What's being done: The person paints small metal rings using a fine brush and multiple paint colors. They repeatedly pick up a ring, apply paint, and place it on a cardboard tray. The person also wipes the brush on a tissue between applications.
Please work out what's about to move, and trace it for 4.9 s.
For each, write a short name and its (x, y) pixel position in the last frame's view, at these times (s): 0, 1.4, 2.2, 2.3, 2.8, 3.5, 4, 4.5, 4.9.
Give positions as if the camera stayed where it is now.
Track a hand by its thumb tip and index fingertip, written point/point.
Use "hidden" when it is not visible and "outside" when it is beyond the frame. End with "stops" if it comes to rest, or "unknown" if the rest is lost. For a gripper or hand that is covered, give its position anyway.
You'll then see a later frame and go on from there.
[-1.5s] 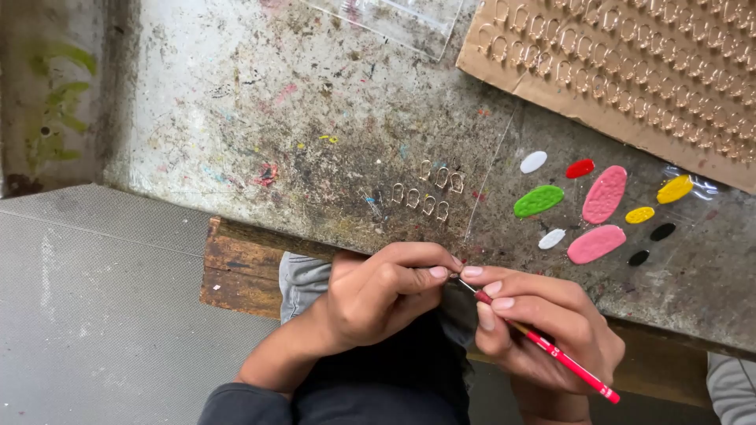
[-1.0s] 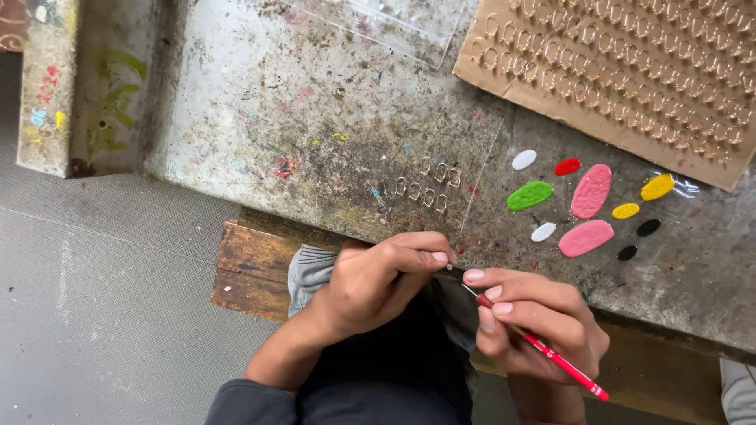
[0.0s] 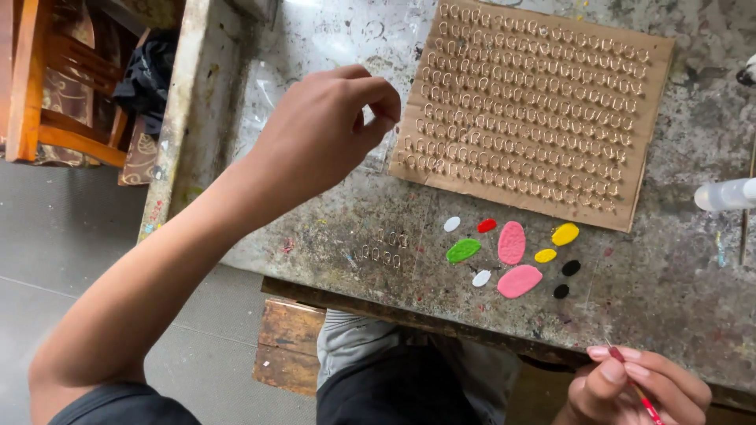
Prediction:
red fine paintbrush: (635, 386) (642, 399) (648, 407) (650, 409) (649, 405) outside outside outside outside
left hand: (389, 114)/(392, 122) (357, 239)/(317, 254) (333, 263)/(342, 254) (366, 242)/(375, 225) (383, 241)/(385, 239) (625, 343)/(618, 315) outside outside (743, 378)/outside
right hand: (626, 359)/(639, 373) (628, 366)/(641, 372) (628, 367)/(644, 372) (628, 367)/(644, 372) (628, 361)/(640, 368) (631, 393)/(642, 399) (636, 404)/(648, 408) (628, 397)/(640, 401) (632, 395)/(640, 402)

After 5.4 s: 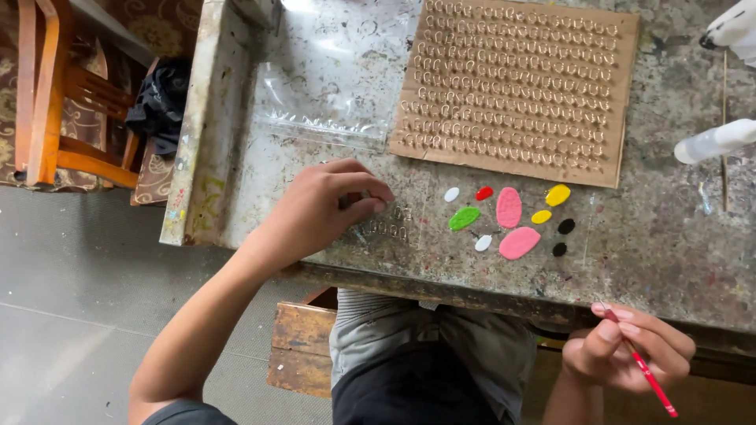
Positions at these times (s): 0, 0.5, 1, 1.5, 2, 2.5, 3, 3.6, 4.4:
red fine paintbrush: (638, 359) (635, 354) (639, 357) (643, 360) (646, 361) (648, 364) (651, 364) outside outside
small gold metal ring: (398, 213) (400, 213) (398, 210) (396, 197) hidden hidden hidden hidden hidden
left hand: (385, 204)/(391, 202) (396, 206)/(402, 211) (400, 208)/(399, 210) (391, 194)/(393, 194) (528, 208)/(533, 201) (650, 256)/(668, 261) (667, 273)/(673, 265) (632, 275)/(636, 270) (675, 270)/(665, 267)
right hand: (621, 325)/(634, 330) (621, 322)/(634, 329) (624, 322)/(633, 328) (625, 324)/(634, 328) (623, 329)/(635, 333) (626, 331)/(636, 335) (629, 333)/(637, 334) outside outside

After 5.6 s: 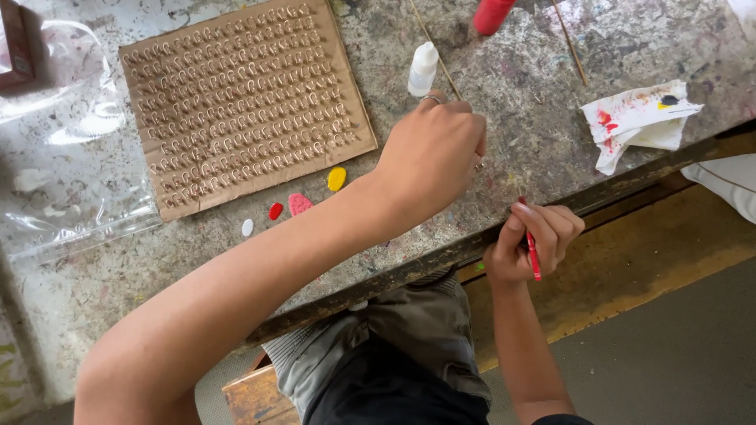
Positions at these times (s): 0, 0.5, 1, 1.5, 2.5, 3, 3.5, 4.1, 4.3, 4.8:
small gold metal ring: hidden hidden (199, 275) (207, 272) hidden hidden (472, 166) stops
left hand: (467, 150)/(468, 156) (387, 196)/(397, 196) (182, 275)/(194, 267) (206, 272)/(209, 268) (255, 301)/(256, 295) (439, 164)/(451, 166) (452, 150)/(452, 162) (453, 151)/(451, 160) (447, 157)/(454, 159) outside
right hand: (516, 215)/(518, 204) (519, 225)/(517, 212) (521, 227)/(520, 214) (512, 230)/(515, 214) (522, 221)/(521, 211) (518, 222)/(518, 210) (519, 221)/(522, 212) (519, 220)/(522, 211) (519, 219)/(522, 209) (515, 225)/(516, 212)

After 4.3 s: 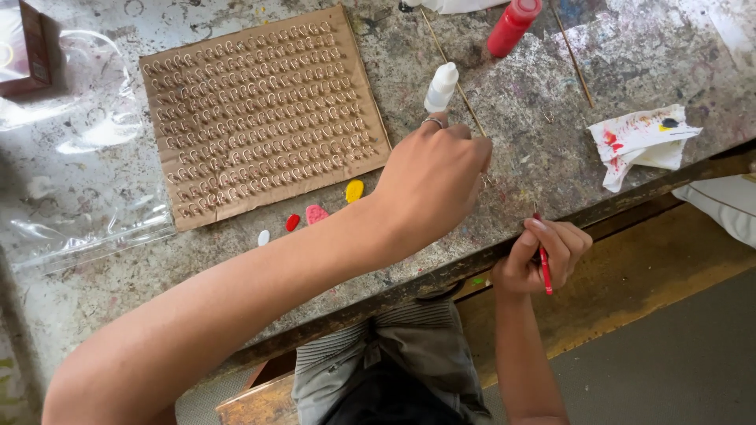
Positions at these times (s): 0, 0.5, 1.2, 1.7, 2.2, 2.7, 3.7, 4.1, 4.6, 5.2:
red fine paintbrush: (542, 251) (538, 254) (515, 270) (532, 269) (543, 255) (585, 236) (621, 237) (443, 258) (425, 232) (435, 233)
small gold metal ring: (207, 308) (207, 308) (207, 308) (207, 308) (219, 301) (208, 309) (186, 323) (279, 350) (289, 348) (279, 347)
left hand: (464, 171)/(471, 173) outside outside (131, 359)/(121, 354) (195, 312)/(192, 297) (196, 316)/(201, 314) (165, 329)/(163, 323) (257, 355)/(251, 358) (266, 348)/(262, 349) (259, 348)/(252, 352)
right hand: (531, 232)/(533, 222) (531, 237)/(530, 225) (510, 252)/(509, 236) (525, 248)/(526, 233) (538, 233)/(540, 220) (576, 216)/(585, 221) (617, 213)/(630, 215) (415, 247)/(417, 239) (396, 231)/(402, 228) (406, 228)/(415, 227)

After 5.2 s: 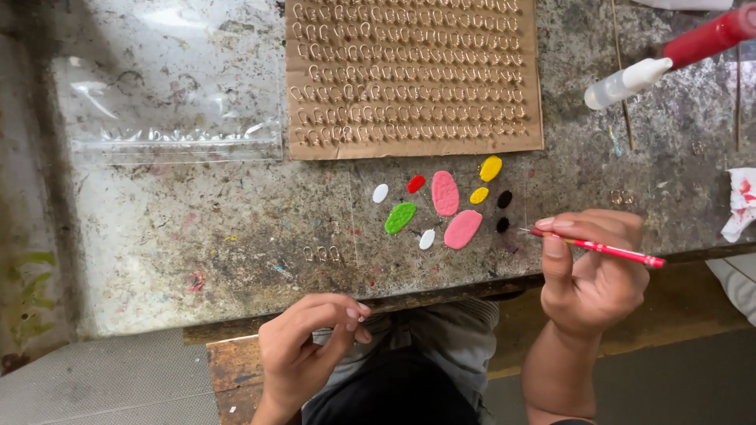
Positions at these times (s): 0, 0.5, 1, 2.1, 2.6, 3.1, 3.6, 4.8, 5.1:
red fine paintbrush: (593, 246) (567, 242) (562, 242) (431, 328) (421, 332) (415, 333) stops
small gold metal ring: (359, 318) (364, 311) (356, 309) (351, 313) (347, 314) stops
left hand: (356, 317)/(351, 321) (355, 311)/(353, 321) (348, 308)/(343, 311) (341, 311)/(347, 307) (339, 317)/(344, 314) stops
right hand: (556, 230)/(562, 231) (534, 228)/(538, 229) (526, 228)/(532, 227) (382, 316)/(392, 317) (378, 324)/(387, 323) stops

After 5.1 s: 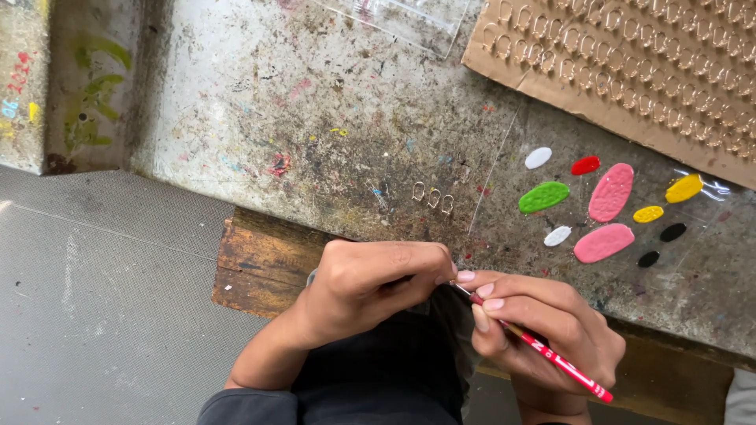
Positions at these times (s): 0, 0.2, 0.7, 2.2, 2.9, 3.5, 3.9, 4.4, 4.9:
red fine paintbrush: (534, 342) (534, 342) (534, 342) outside outside outside (584, 365) (546, 343) (540, 340)
right hand: (481, 308)/(491, 308) (481, 308)/(491, 308) (481, 308)/(491, 308) (727, 271)/(726, 279) (696, 267)/(702, 277) (707, 274)/(707, 284) (519, 327)/(527, 336) (487, 303)/(497, 305) (481, 300)/(493, 301)

